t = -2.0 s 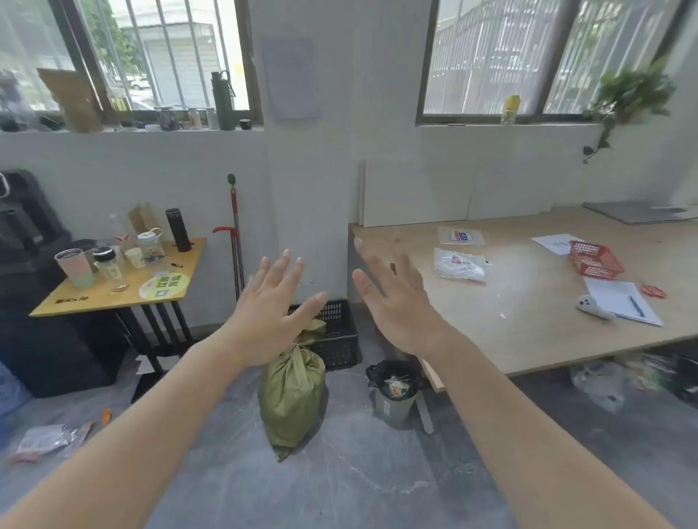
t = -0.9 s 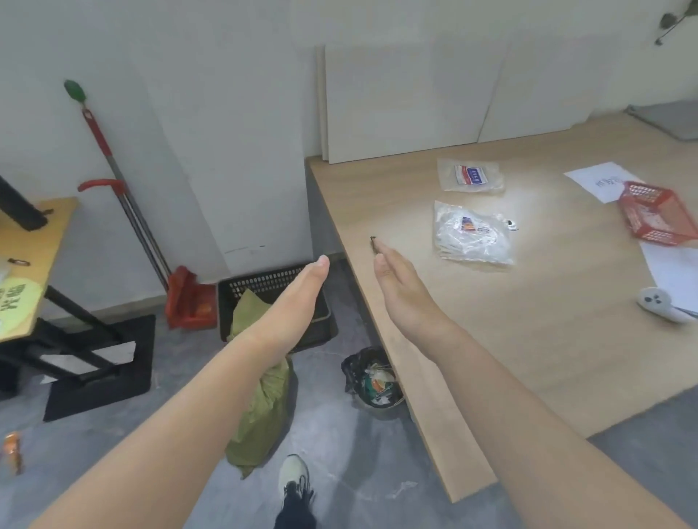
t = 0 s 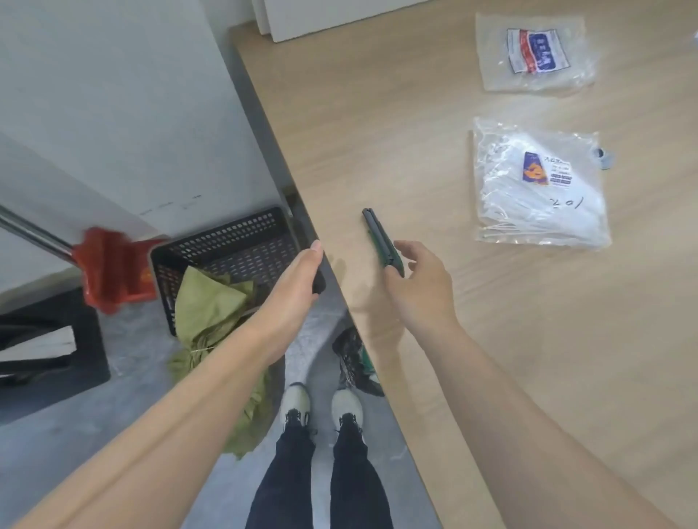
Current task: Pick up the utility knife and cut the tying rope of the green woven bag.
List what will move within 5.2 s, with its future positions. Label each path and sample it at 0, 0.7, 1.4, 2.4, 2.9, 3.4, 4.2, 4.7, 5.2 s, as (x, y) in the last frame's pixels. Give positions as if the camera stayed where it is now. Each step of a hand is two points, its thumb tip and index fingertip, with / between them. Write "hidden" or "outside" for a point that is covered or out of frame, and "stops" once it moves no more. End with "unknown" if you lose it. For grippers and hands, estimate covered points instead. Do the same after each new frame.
green and black utility knife: (384, 244) (365, 230) (237, 264) (180, 408) (210, 394) (215, 391) (208, 409) (203, 406) (202, 406)
green woven bag: (224, 349) (224, 349) (224, 349) (224, 349) (224, 349) (243, 371) (235, 379) (229, 385) (224, 391)
white zip tie (tying rope): (200, 350) (200, 350) (200, 350) (200, 350) (200, 350) (207, 359) (199, 364) stops
left hand: (315, 241)/(317, 239) (289, 211)/(300, 210) (114, 267)/(133, 259) (106, 417)/(118, 416) (174, 385)/(177, 367) (198, 379)/(193, 379) (187, 385)/(185, 387) (180, 383)/(180, 385) (180, 383)/(179, 387)
right hand: (391, 267)/(392, 242) (357, 244)/(358, 252) (228, 274)/(231, 286) (176, 418)/(179, 417) (214, 397)/(210, 400) (216, 394)/(217, 397) (204, 415)/(211, 407) (200, 414)/(203, 402) (198, 412)/(200, 403)

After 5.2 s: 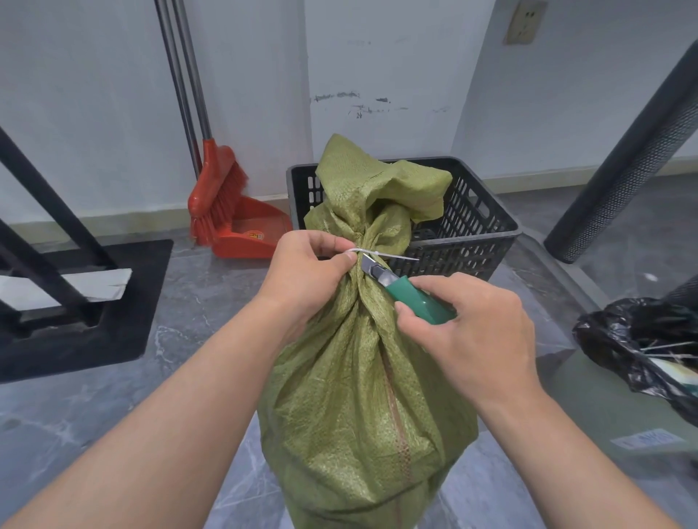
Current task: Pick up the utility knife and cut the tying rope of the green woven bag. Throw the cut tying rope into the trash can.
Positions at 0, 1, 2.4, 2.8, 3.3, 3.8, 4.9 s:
green and black utility knife: (408, 293) (411, 291) (446, 269) (454, 283) (444, 279) (451, 268) (559, 365)
green woven bag: (364, 371) (365, 372) (396, 387) (387, 375) (373, 374) (356, 354) (320, 337)
white zip tie (tying rope): (369, 252) (378, 252) (405, 280) (379, 249) (355, 238) (216, 204) (515, 319)
left hand: (353, 254)/(356, 252) (353, 261)/(385, 225) (397, 287)/(405, 301) (384, 260)/(388, 256) (365, 250)/(372, 252) (165, 170)/(174, 166) (541, 333)/(553, 337)
right hand: (397, 306)/(408, 283) (406, 303)/(414, 286) (437, 264)/(452, 254) (451, 281)/(460, 285) (404, 289)/(418, 303) (417, 269)/(430, 269) (565, 382)/(572, 363)

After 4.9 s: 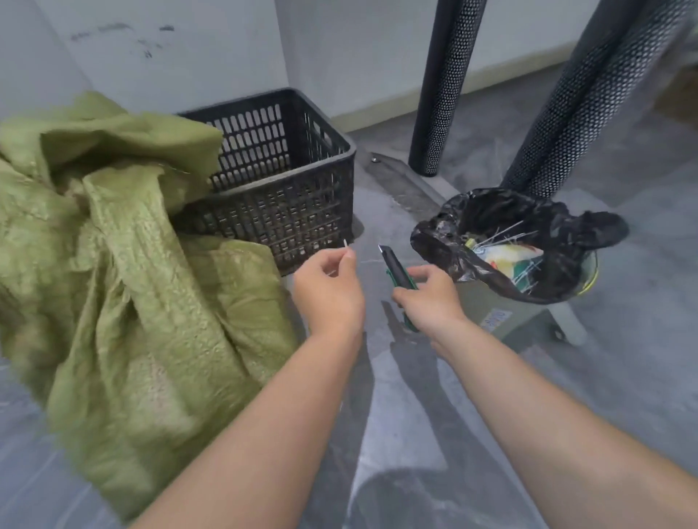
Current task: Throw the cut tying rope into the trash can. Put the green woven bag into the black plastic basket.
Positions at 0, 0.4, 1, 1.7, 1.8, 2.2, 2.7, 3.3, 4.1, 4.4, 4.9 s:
green and black utility knife: (400, 278) (387, 329) (384, 367) (402, 377) stops
green woven bag: (125, 305) (125, 305) (125, 305) (125, 305) (125, 305) (125, 305) (219, 344) (216, 345) (196, 356) (222, 278) (231, 243)
white zip tie (tying rope): (346, 245) (357, 301) (369, 319) (468, 180) (499, 197) (489, 237) hidden hidden hidden hidden hidden
left hand: (346, 252)/(355, 253) (356, 302)/(359, 305) (372, 323)/(376, 326) (331, 193)/(347, 204) (328, 190)/(340, 198) (278, 161)/(295, 155) (48, 199)/(71, 197) (51, 400)/(26, 302) outside outside/(9, 4) outside
right hand: (389, 293)/(399, 273) (389, 347)/(396, 334) (363, 380)/(362, 354) (460, 211)/(446, 237) (498, 226)/(483, 238) (486, 240)/(497, 226) (265, 310)/(270, 309) (205, 321)/(252, 350) (193, 103)/(222, 85) outside outside

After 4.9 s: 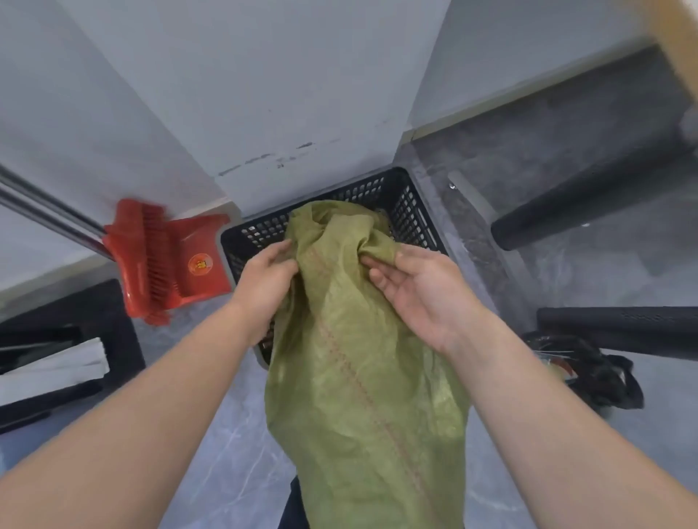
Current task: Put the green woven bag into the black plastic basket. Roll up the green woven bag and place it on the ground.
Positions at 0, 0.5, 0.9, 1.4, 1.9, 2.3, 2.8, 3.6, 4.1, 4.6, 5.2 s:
green woven bag: (365, 376) (336, 309) (327, 253) (331, 252) (335, 252) (345, 258) (336, 243) (348, 245) (350, 237) (404, 194) hidden
left hand: (299, 264)/(304, 242) (283, 214)/(272, 211) (275, 169)/(270, 178) (300, 170)/(293, 172) (295, 167)/(289, 163) (294, 213)/(283, 199) (283, 196)/(292, 201) (266, 154)/(280, 173) (219, 88)/(241, 84) unknown
right hand: (383, 260)/(367, 245) (338, 179)/(343, 169) (385, 182)/(379, 169) (409, 221)/(400, 205) (428, 275)/(460, 273) (439, 281)/(436, 283) (419, 231)/(417, 239) (491, 187)/(502, 206) (550, 72)/(546, 95) unknown

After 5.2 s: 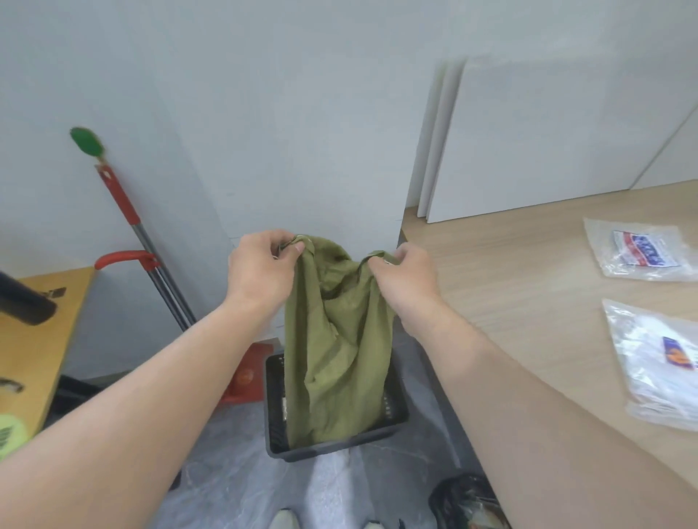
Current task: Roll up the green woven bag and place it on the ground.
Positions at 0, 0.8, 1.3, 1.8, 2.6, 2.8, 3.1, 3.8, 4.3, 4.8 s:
green woven bag: (336, 344) (359, 301) (358, 295) (325, 303) outside outside hidden hidden hidden hidden
left hand: (297, 239)/(305, 245) (269, 137)/(272, 136) (218, 99)/(220, 107) (29, 95)/(0, 86) outside unknown
right hand: (382, 256)/(395, 260) (423, 161)/(443, 165) (437, 128)/(456, 133) (539, 116)/(549, 123) (493, 79)/(486, 98) unknown

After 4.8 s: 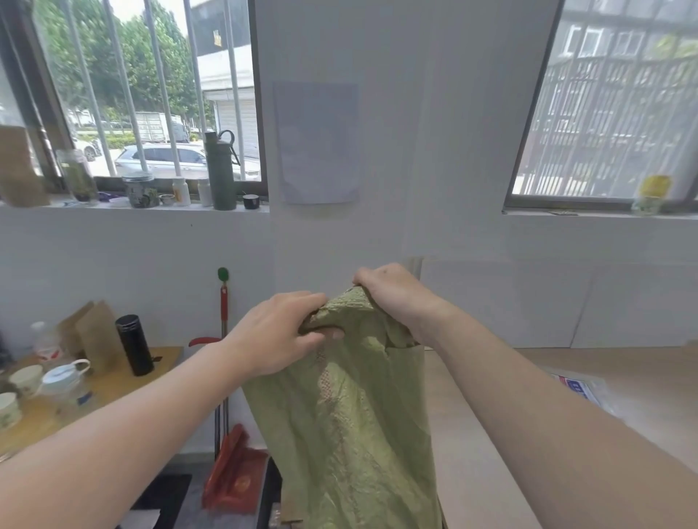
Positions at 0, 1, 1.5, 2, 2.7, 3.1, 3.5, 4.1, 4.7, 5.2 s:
green woven bag: (351, 414) (322, 427) (346, 411) (350, 407) (343, 396) (345, 396) (339, 398) (346, 396) (344, 407) (336, 410)
left hand: (341, 331)/(319, 331) (318, 350)/(309, 308) (325, 320)/(307, 328) (335, 358)/(337, 302) (330, 312)/(320, 324) (329, 343)/(323, 309) (312, 326)/(315, 316) (340, 319)/(327, 330) (316, 331)/(316, 318) (325, 320)/(327, 329)
right hand: (352, 278)/(359, 293) (336, 310)/(346, 328) (337, 290)/(358, 306) (362, 277)/(369, 317) (341, 275)/(359, 300) (345, 268)/(361, 309) (346, 277)/(354, 303) (353, 275)/(368, 310) (346, 281)/(362, 321) (348, 350)/(347, 321)

